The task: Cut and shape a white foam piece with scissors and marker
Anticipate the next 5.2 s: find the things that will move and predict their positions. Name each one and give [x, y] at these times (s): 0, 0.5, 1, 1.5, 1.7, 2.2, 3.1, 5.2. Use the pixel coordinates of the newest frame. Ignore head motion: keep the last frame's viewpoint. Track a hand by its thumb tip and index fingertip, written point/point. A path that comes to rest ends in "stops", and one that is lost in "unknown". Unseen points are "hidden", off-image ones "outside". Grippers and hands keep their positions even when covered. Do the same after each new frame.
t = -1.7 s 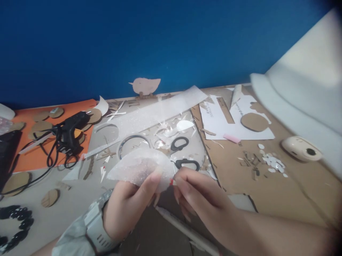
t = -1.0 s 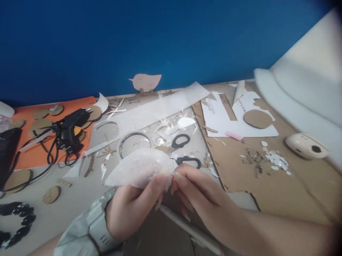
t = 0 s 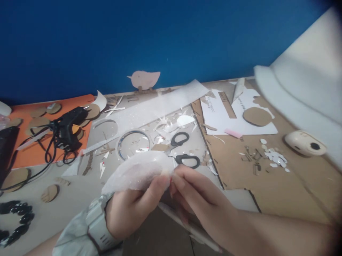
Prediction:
white bird-shaped foam piece: [142, 171] [143, 174] [142, 175] [141, 179] [141, 181] [140, 179] [138, 176] [141, 171]
left hand: [162, 175]/[153, 203] [163, 176]/[155, 200] [162, 174]/[159, 197] [162, 177]/[158, 199] [161, 178]/[162, 197] [161, 179]/[159, 197] [162, 177]/[160, 198] [162, 174]/[163, 191]
right hand: [175, 173]/[182, 201] [177, 172]/[180, 198] [176, 178]/[180, 205] [175, 175]/[174, 198] [176, 176]/[175, 199] [174, 183]/[180, 207] [171, 180]/[176, 208] [174, 181]/[167, 186]

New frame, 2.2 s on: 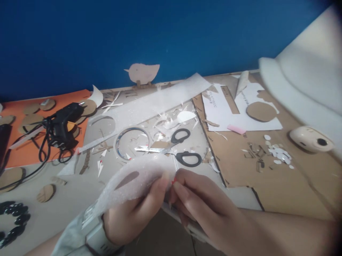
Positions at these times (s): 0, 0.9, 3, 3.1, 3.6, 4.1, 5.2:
white bird-shaped foam piece: [138, 178] [136, 175] [140, 170] [139, 171] [140, 171] hidden [139, 182]
left hand: [161, 178]/[159, 196] [162, 176]/[160, 198] [162, 173]/[163, 191] [160, 170]/[161, 185] [161, 173]/[163, 189] unknown
right hand: [174, 182]/[181, 207] [172, 180]/[177, 209] [174, 180]/[167, 186] [175, 181]/[166, 189] [175, 179]/[171, 198] [175, 175]/[169, 196] [175, 173]/[170, 195]

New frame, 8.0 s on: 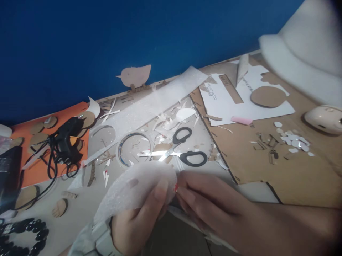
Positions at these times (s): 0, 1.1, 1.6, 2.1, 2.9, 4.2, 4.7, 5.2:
white bird-shaped foam piece: [140, 186] hidden hidden [136, 186] [138, 189] [139, 188] [145, 180] [147, 182]
small red beak piece: [176, 189] [174, 185] [173, 183] [174, 184] [175, 184] [180, 168] [178, 207] [177, 207]
right hand: [181, 190]/[180, 209] [177, 180]/[176, 209] [175, 182]/[178, 207] [175, 182]/[185, 211] [177, 185]/[184, 213] [181, 170]/[188, 194] [182, 206]/[211, 225] [180, 203]/[201, 228]

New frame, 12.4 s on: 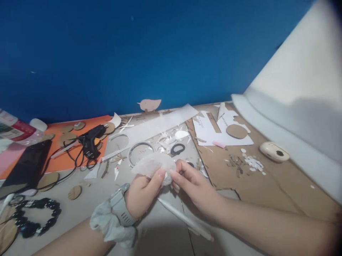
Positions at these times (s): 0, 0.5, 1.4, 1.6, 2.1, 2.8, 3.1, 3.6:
white bird-shaped foam piece: [155, 166] [162, 166] [165, 173] [165, 173] [171, 191] [172, 177] stops
small red beak piece: hidden hidden [168, 154] [166, 155] [165, 158] [164, 163] stops
right hand: [172, 170]/[177, 179] [172, 165]/[173, 168] [172, 165]/[176, 168] [173, 168]/[174, 173] [171, 171]/[178, 182] [175, 164]/[173, 172] [174, 164]/[175, 173] [174, 166]/[175, 175]

